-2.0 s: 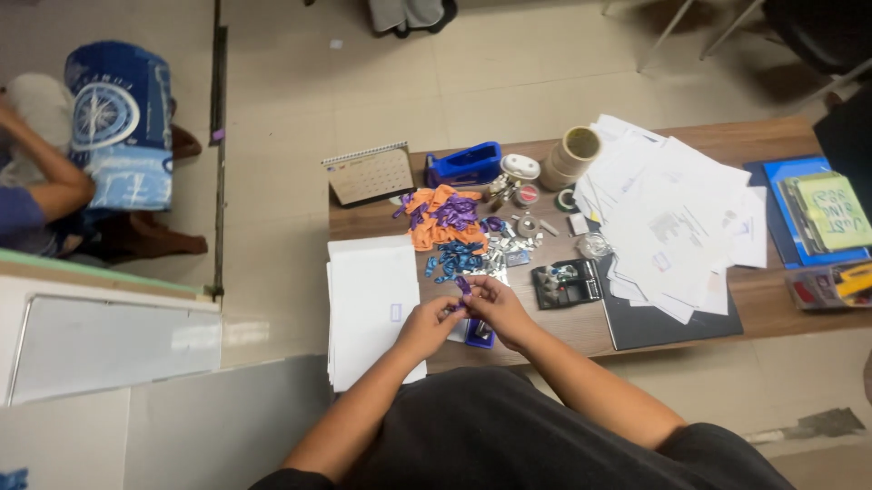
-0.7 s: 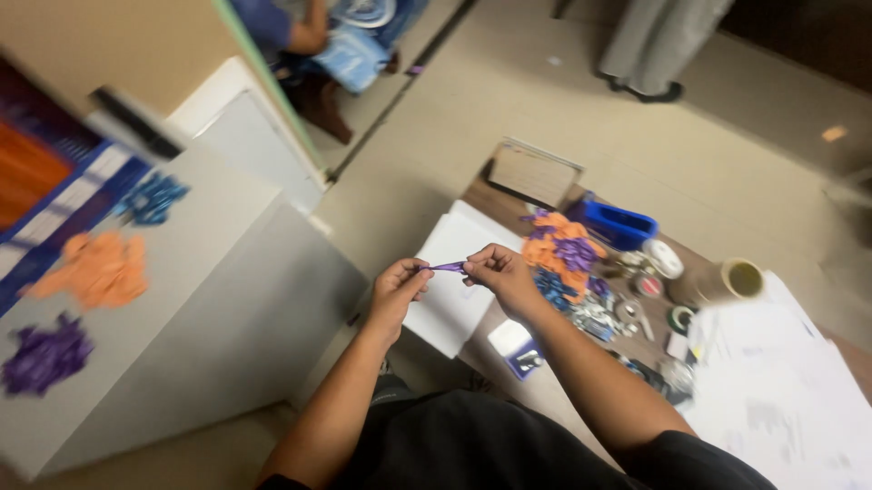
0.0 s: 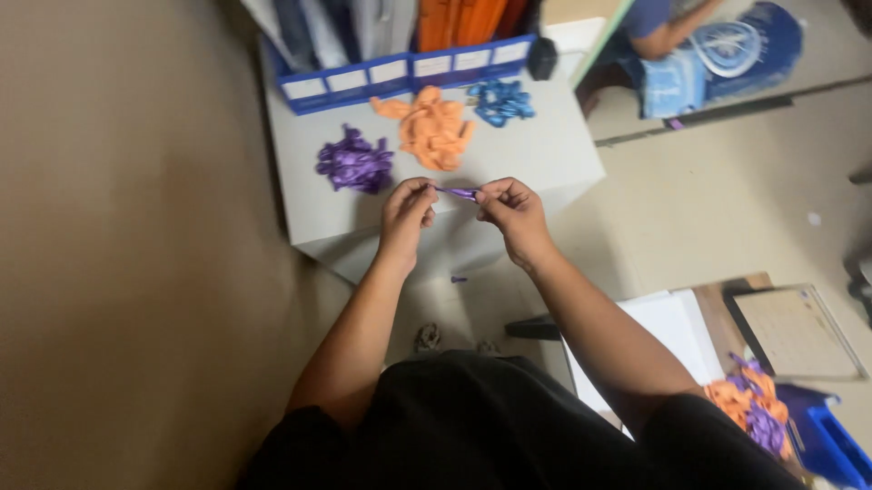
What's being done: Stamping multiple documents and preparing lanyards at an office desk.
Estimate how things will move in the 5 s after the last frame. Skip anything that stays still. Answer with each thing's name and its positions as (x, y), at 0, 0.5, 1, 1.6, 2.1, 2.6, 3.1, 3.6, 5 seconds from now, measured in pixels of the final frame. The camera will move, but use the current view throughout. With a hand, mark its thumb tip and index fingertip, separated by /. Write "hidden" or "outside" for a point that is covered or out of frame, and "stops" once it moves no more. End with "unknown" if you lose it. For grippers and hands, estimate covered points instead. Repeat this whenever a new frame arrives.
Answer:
purple balloon: (459, 193) (334, 166) hidden hidden hidden hidden hidden hidden hidden
left hand: (431, 192)/(434, 186) (319, 184)/(319, 179) (356, 204)/(361, 198) (591, 316)/(597, 314) (694, 427)/(698, 428) (771, 489)/outside outside outside outside
right hand: (482, 196)/(485, 193) (356, 150)/(358, 143) (406, 189)/(399, 175) (633, 327)/(631, 317) (747, 463)/(744, 451) outside outside outside outside

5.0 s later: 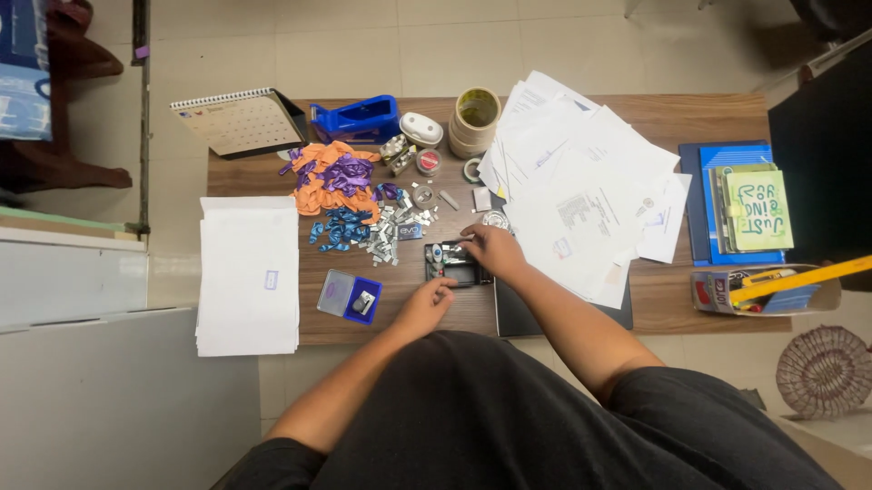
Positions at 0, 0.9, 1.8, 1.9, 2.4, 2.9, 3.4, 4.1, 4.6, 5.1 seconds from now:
left hand: (451, 298)/(454, 284) (428, 320)/(432, 299) (438, 293)/(446, 281) (437, 293)/(447, 280) (436, 308)/(451, 280) (437, 321)/(447, 299) (415, 289)/(419, 275) (439, 240)/(438, 237) (426, 256)/(428, 248) (395, 301)/(395, 284)
right hand: (463, 246)/(465, 237) (441, 218)/(448, 211) (458, 246)/(463, 239) (458, 247)/(463, 238) (454, 235)/(456, 226) (425, 223)/(433, 213) (431, 208)/(437, 207) (454, 245)/(452, 239) (477, 249)/(476, 245) (419, 233)/(423, 227)

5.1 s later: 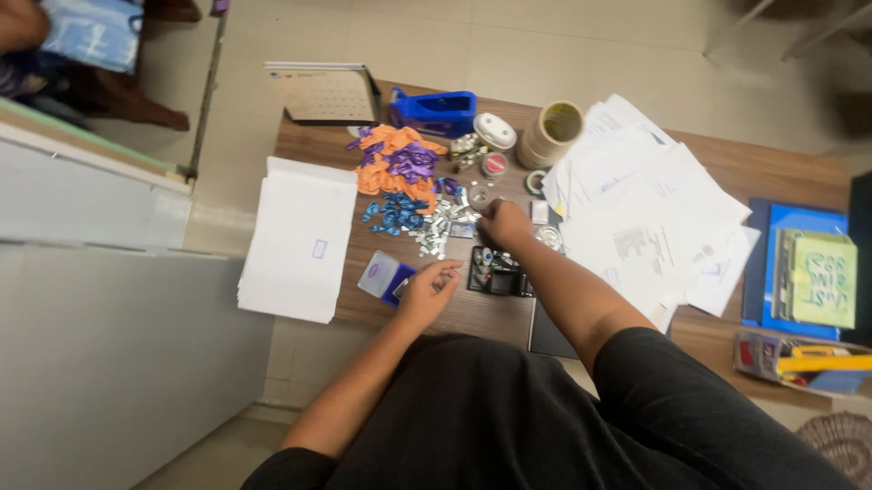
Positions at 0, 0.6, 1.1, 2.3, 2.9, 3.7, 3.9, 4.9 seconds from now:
left hand: (457, 280)/(460, 263) (442, 285)/(444, 271) (491, 244)/(493, 233) (458, 245)/(461, 236) (442, 275)/(444, 263) (478, 255)/(479, 246) (478, 250)/(480, 246) (450, 244)/(456, 234)
right hand: (482, 220)/(486, 214) (477, 211)/(482, 212) (498, 240)/(501, 239) (509, 220)/(508, 217) (485, 231)/(489, 221) (483, 256)/(485, 246) (488, 268)/(489, 249) (488, 229)/(491, 220)

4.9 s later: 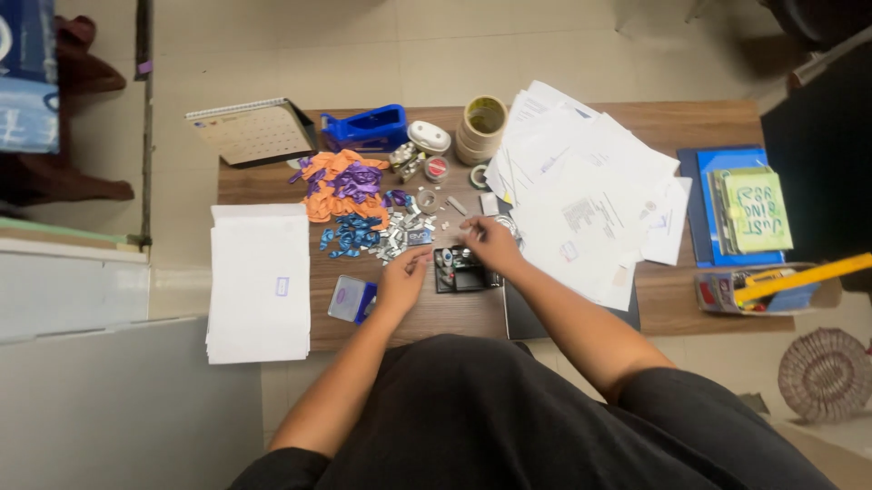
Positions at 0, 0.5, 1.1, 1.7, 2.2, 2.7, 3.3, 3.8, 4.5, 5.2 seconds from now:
small clear box of metal clips: (410, 165) (405, 187) (396, 218) (398, 249) (379, 260) (390, 262) (460, 249) (466, 250) (396, 263) (365, 279)
left hand: (425, 260)/(429, 248) (386, 312)/(388, 300) (385, 282)/(373, 256) (399, 262)/(392, 246) (388, 275)/(377, 258) (394, 271)/(384, 257) (452, 251)/(449, 234) (461, 252)/(455, 233) (404, 269)/(398, 251) (385, 282)/(377, 265)
right hand: (460, 239)/(461, 229) (405, 202)/(434, 172) (397, 228)/(419, 208) (456, 222)/(458, 218) (465, 232)/(466, 221) (458, 219)/(464, 212) (465, 247)/(464, 234) (471, 247)/(467, 235) (460, 227)/(457, 222) (440, 225)/(448, 219)

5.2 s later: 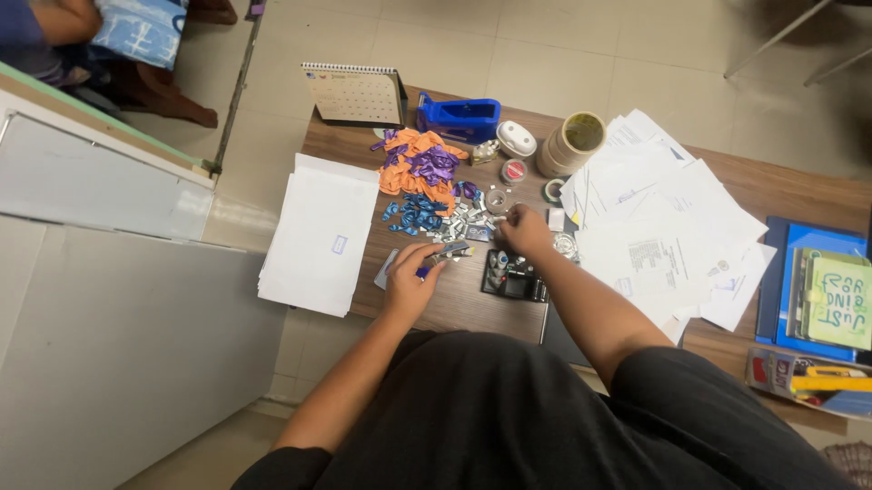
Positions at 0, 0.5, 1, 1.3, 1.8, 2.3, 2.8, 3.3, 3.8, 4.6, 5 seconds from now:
small clear box of metal clips: (447, 252) (492, 250) (502, 258) (499, 261) (455, 270) (423, 281) (449, 265) (486, 267) (498, 271) (493, 206) (481, 198)
left hand: (443, 264)/(440, 245) (482, 259)/(483, 239) (498, 270)/(500, 248) (492, 269)/(495, 250) (449, 280)/(450, 260) (421, 291)/(417, 272) (442, 276)/(442, 257) (481, 277)/(484, 257) (490, 279)/(495, 259) (476, 217)/(471, 200) (475, 218)/(467, 199)
right hand: (502, 223)/(511, 219) (507, 258)/(513, 244) (509, 266)/(516, 254) (516, 246)/(525, 233) (500, 243)/(508, 234) (490, 246)/(490, 240) (488, 229)/(497, 226) (496, 274)/(504, 264) (500, 285)/(508, 264) (495, 217)/(507, 196) (485, 207)/(495, 188)

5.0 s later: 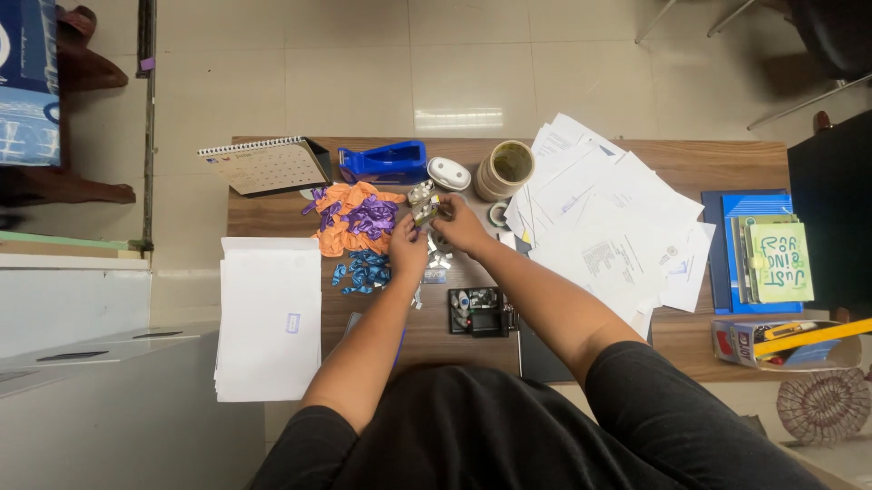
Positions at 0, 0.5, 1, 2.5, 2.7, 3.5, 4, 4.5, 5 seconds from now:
small clear tape roll: (439, 226) (439, 226) (443, 232) (431, 257) (438, 258) (469, 262) (469, 262) (469, 262) hidden
left hand: (424, 231)/(412, 213) (420, 223)/(409, 206) (420, 249)/(413, 235) (393, 348)/(394, 335) (391, 354)/(392, 338) (435, 309)/(436, 297) (450, 314)/(454, 301) (446, 317)/(449, 305) (401, 346)/(401, 333)
right hand: (431, 220)/(437, 198) (432, 212)/(434, 190) (446, 248)/(449, 222) (435, 269)/(435, 262) (437, 269)/(438, 262) (464, 287)/(464, 284) (499, 300)/(501, 298) (512, 281)/(513, 277) (435, 277)/(436, 271)

